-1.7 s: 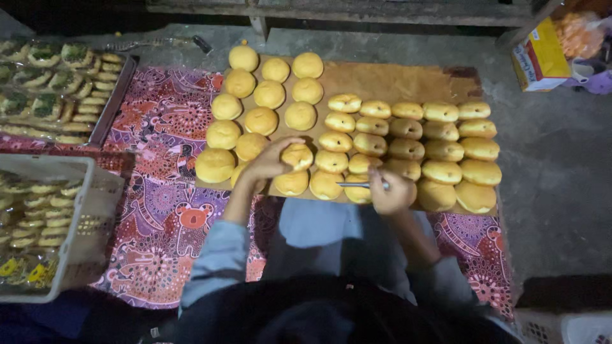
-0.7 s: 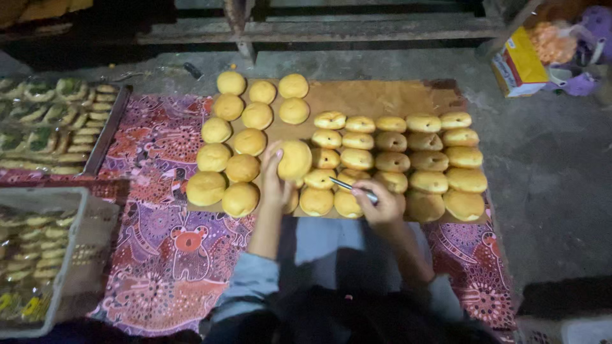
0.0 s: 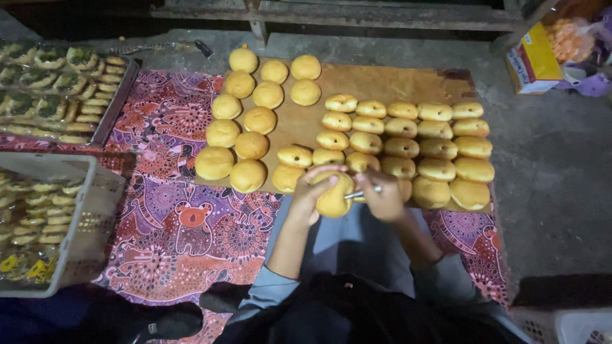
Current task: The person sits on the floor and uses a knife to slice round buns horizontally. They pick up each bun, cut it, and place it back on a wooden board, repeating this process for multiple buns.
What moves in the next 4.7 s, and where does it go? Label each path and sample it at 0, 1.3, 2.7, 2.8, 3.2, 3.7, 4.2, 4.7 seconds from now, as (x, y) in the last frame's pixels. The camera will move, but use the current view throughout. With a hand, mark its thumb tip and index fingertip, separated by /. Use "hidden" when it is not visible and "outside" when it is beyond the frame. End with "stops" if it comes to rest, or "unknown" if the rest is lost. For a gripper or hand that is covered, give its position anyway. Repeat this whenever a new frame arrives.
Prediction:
small metal knife: (361, 193) (400, 186) (321, 142) (304, 125) (266, 120) (283, 135) (297, 134) (321, 148)
round golden bun: (332, 194) (296, 135) (303, 136) stops
round golden bun: (305, 92) (305, 92) (274, 96) (255, 105) (233, 116) (260, 131) (280, 146) (298, 157)
left hand: (339, 181)/(342, 170) (290, 145)/(300, 125) (271, 95)/(264, 85) (247, 100)/(245, 92) (224, 113)/(225, 102) (263, 125)/(262, 113) (273, 139)/(273, 132) (286, 147)/(289, 140)
right hand: (359, 178)/(356, 183) (418, 172)/(414, 178) (323, 144)/(320, 142) (308, 130)/(308, 125) (270, 117)/(272, 118) (280, 120)/(284, 129) (287, 126)/(293, 132) (314, 137)/(316, 145)

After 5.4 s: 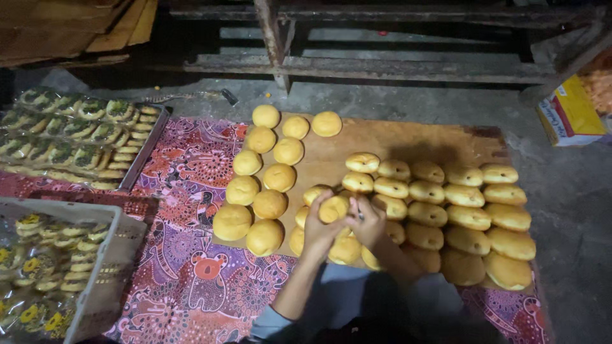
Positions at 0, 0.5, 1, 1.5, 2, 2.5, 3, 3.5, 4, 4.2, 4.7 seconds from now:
small metal knife: (359, 215) (433, 221) (451, 246) (415, 226) (377, 230) (376, 243) (376, 253) (376, 238) (385, 218) (420, 213) (500, 261)
round golden bun: (333, 209) (325, 167) (339, 181) stops
round golden bun: (326, 124) (326, 124) (329, 120) (344, 130) (345, 217) (349, 249) (347, 268) (350, 255) (367, 222) (335, 162) (353, 164)
left hand: (353, 220)/(332, 192) (319, 177)/(333, 162) (327, 126)/(327, 130) (348, 130)/(334, 114) (335, 202)/(337, 187) (344, 228)/(349, 215) (349, 243)/(352, 233) (347, 227)/(352, 220) (371, 242)/(363, 201) (330, 177)/(337, 147) (314, 153)/(324, 136)
right hand: (347, 205)/(354, 204) (459, 209)/(453, 228) (475, 237)/(468, 245) (427, 228)/(431, 221) (383, 227)/(386, 228) (364, 236)/(367, 241) (359, 244)/(365, 256) (362, 229)/(365, 239) (382, 209)/(384, 211) (436, 211)/(435, 208) (529, 254)/(511, 268)

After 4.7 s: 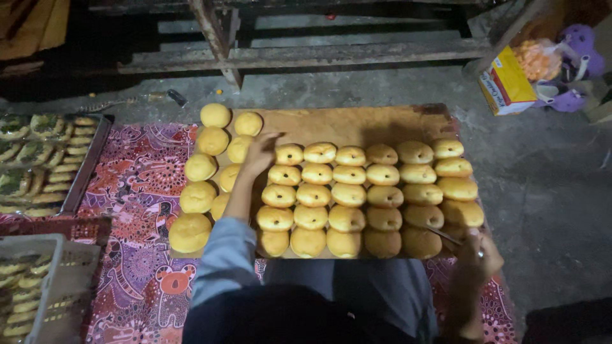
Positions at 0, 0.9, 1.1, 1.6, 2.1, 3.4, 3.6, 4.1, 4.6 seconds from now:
small metal knife: (452, 240) (461, 275) (460, 277) (372, 258) (319, 280) (336, 258) (331, 252) (334, 258) (354, 256)
wooden board: (327, 178) (349, 187) (359, 187) (344, 215) stops
round golden bun: (215, 298) (215, 298) (215, 298) (236, 295) (261, 335) (299, 324) (306, 306) (306, 304) (256, 275)
left hand: (270, 153)/(278, 135) (218, 194)/(210, 195) (222, 190)/(218, 189) (268, 241)/(244, 226) (269, 245)/(267, 236) (301, 250)/(310, 242) (300, 251)/(307, 241) (304, 253)/(307, 242) (266, 269)/(271, 234)
right hand: (476, 230)/(462, 245) (483, 268)/(472, 273) (477, 267)/(466, 279) (387, 252)/(385, 261) (321, 280)/(323, 275) (323, 251)/(328, 260) (323, 245)/(328, 253) (325, 244)/(327, 250) (366, 238)/(365, 242)

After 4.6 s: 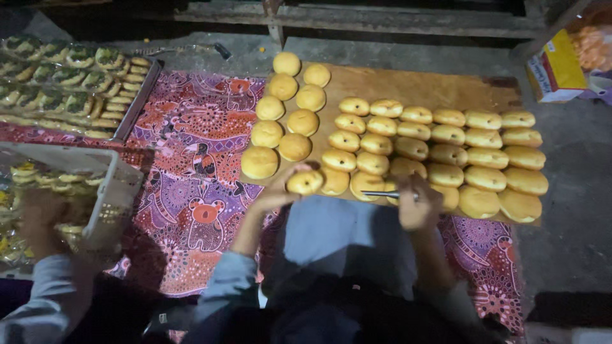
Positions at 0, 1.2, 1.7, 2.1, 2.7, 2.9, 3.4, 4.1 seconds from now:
small metal knife: (387, 194) (399, 221) (390, 184) (369, 196) (378, 207) (372, 199) (366, 192) (434, 211)
round golden bun: (295, 147) (309, 128) (340, 177) (336, 188) (351, 212) (350, 204) (344, 199) (308, 158)
left hand: (301, 199)/(310, 169) (319, 141)/(310, 112) (329, 171)/(333, 153) (323, 175)/(329, 162) (353, 190)/(359, 186) (341, 186)/(345, 182) (353, 198)/(345, 177) (298, 158)/(320, 146)
right hand: (402, 178)/(400, 183) (414, 206)/(418, 218) (396, 189)/(397, 183) (374, 196)/(376, 195) (367, 197)/(371, 202) (367, 186)/(373, 198) (358, 183)/(363, 192) (456, 197)/(448, 209)

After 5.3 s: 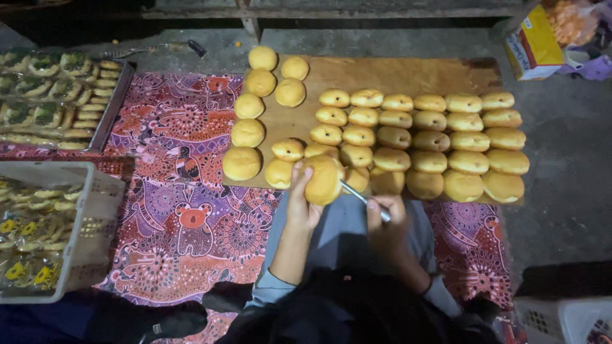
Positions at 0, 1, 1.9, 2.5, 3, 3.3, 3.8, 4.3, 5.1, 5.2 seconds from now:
small metal knife: (363, 200) (373, 190) (361, 187) (393, 185) (423, 207) (421, 206) (376, 178) (361, 200) (364, 186) (364, 175)
round golden bun: (321, 180) (348, 195) (335, 190) (290, 124) (298, 127) stops
round golden bun: (290, 93) (290, 93) (290, 93) (290, 93) (290, 93) (295, 90) (320, 127) (335, 188) (342, 196) (344, 186)
left hand: (309, 170)/(309, 160) (343, 180)/(343, 170) (344, 188)/(332, 165) (284, 131)/(302, 118) (295, 138)/(309, 126) (291, 91)/(277, 81) (302, 118)/(307, 111) (336, 179)/(337, 164) (336, 173)/(339, 166) (333, 170)/(334, 162)
right hand: (372, 202)/(375, 202) (366, 179)/(367, 186) (352, 172)/(355, 179) (417, 172)/(414, 177) (442, 195)/(437, 202) (440, 199)/(435, 200) (378, 182)/(379, 175) (364, 193)/(368, 199) (347, 178)/(355, 188) (355, 167)/(357, 170)

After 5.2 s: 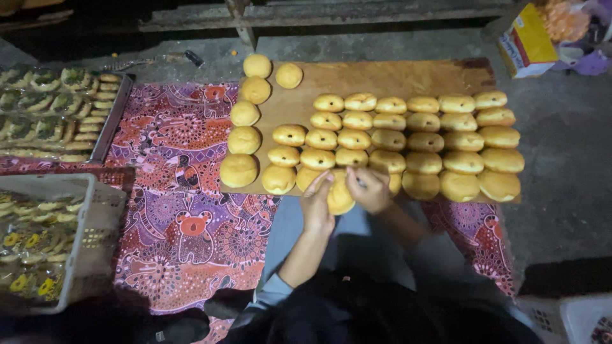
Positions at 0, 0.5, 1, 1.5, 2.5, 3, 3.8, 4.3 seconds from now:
small metal knife: (359, 181) (369, 168) (438, 197) (407, 186) (357, 211) (352, 205) (355, 195) hidden
round golden bun: (338, 193) (310, 153) (299, 120) stops
round golden bun: (289, 75) (289, 75) (289, 75) (307, 73) (336, 214) (335, 215) (340, 206) (303, 95)
left hand: (328, 177)/(329, 169) (311, 174)/(314, 144) (294, 120)/(306, 113) (314, 80)/(297, 61) (345, 200)/(350, 193) (326, 195)/(332, 191) (352, 208)/(342, 186) (297, 107)/(301, 81)
right hand: (349, 173)/(351, 177) (379, 155)/(380, 150) (455, 183)/(445, 196) (424, 176)/(421, 178) (351, 202)/(356, 205) (345, 197)/(351, 203) (349, 187)/(351, 190) (440, 186)/(438, 199)

